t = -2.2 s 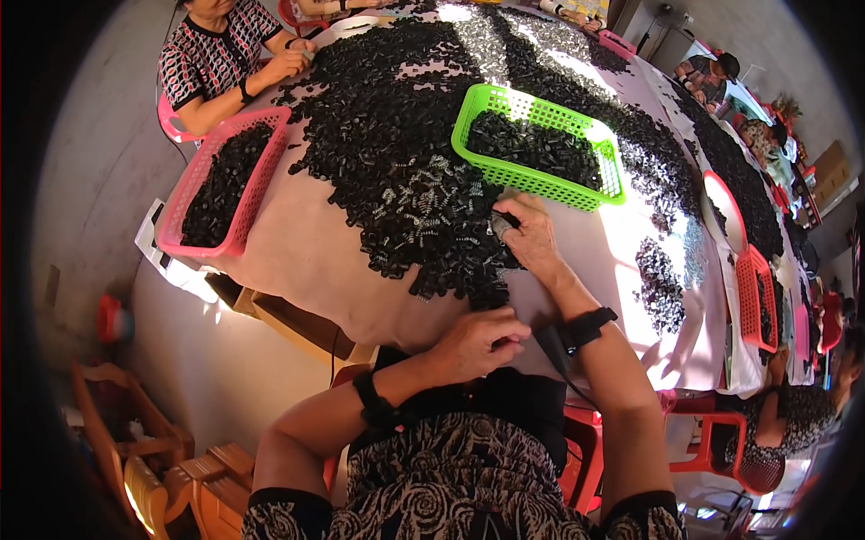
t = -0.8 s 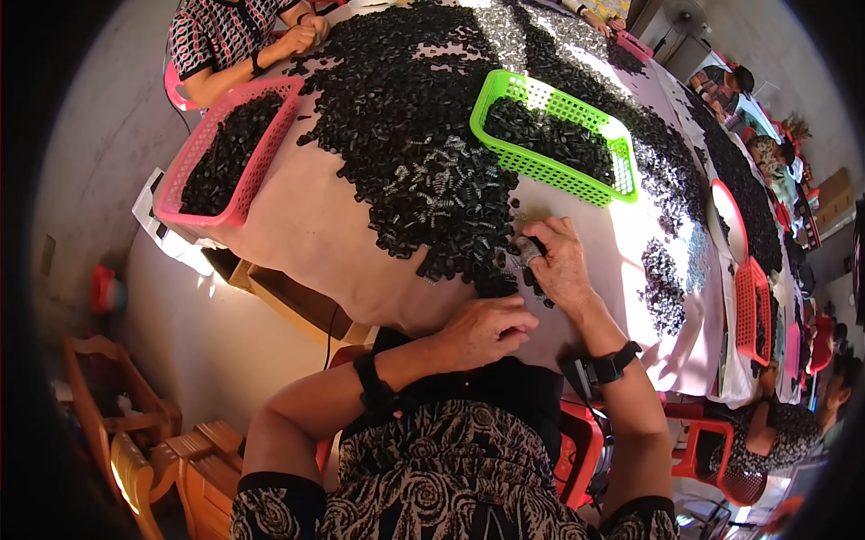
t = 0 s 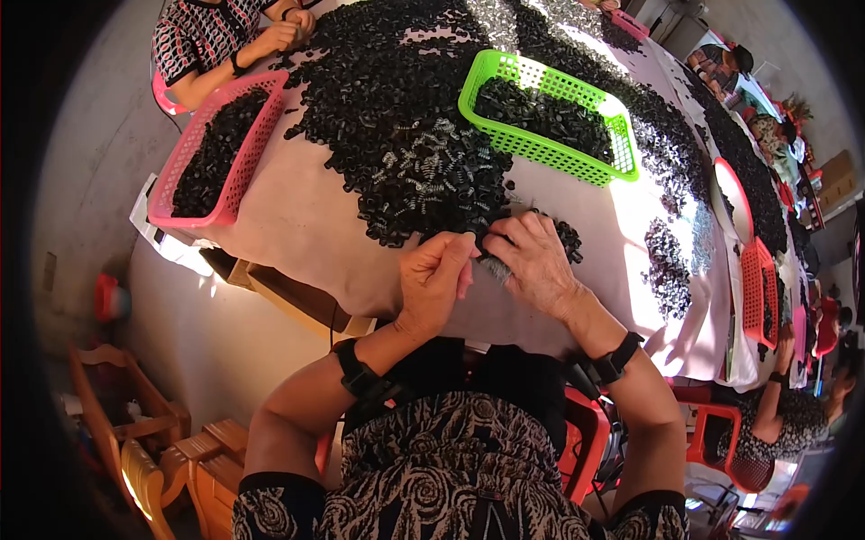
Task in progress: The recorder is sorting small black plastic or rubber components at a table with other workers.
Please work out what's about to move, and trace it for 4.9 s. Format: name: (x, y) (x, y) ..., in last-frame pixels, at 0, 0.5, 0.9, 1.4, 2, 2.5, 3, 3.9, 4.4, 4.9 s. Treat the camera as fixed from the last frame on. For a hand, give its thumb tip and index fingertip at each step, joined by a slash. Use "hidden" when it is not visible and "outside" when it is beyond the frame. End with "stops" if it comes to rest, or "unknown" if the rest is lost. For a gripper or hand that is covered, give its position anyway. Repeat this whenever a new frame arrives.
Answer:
left hand: (464, 238)/(477, 260) (517, 304)/(518, 288) (518, 322)/(530, 303) (515, 322)/(516, 313) stops
right hand: (510, 273)/(491, 247) (542, 230)/(539, 207) (565, 235)/(561, 216) (571, 244)/(563, 228) (556, 256)/(542, 232) (588, 239)/(588, 223) (577, 246)/(577, 227) (597, 233)/(597, 230) (575, 259)/(569, 247) (553, 266)/(546, 248)

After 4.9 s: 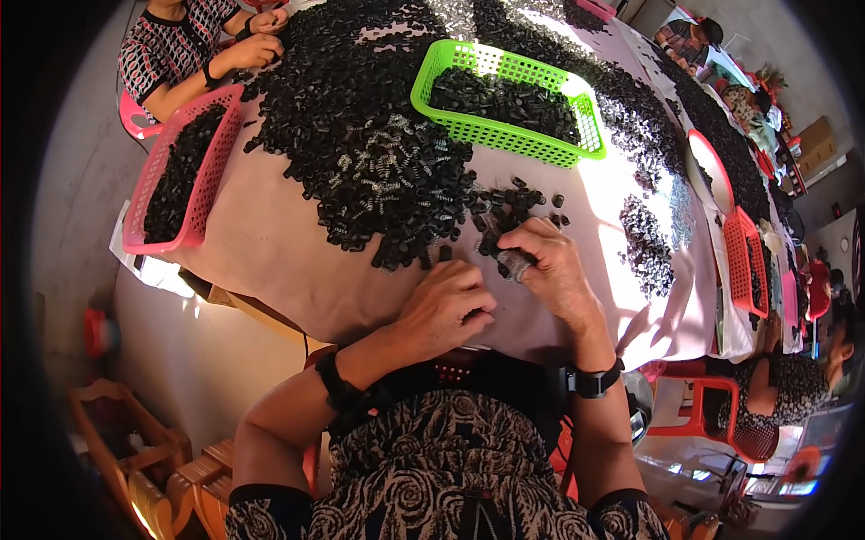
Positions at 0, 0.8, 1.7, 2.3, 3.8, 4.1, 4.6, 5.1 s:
small black plastic clip: hidden (522, 257) (489, 263) (480, 256) hidden (478, 257) stops
left hand: (486, 317)/(484, 309) (484, 298)/(488, 288) (480, 273)/(484, 258) (476, 262)/(477, 254) (473, 263)/(479, 260) (473, 266)/(477, 260) (468, 262)/(474, 264) (468, 259)/(473, 266)
right hand: (523, 254)/(512, 236) (535, 269)/(527, 249) (496, 263)/(492, 262) (491, 257)/(489, 268) (516, 238)/(517, 239) (486, 260)/(493, 262) (483, 264)/(488, 256) (490, 252)/(486, 255)

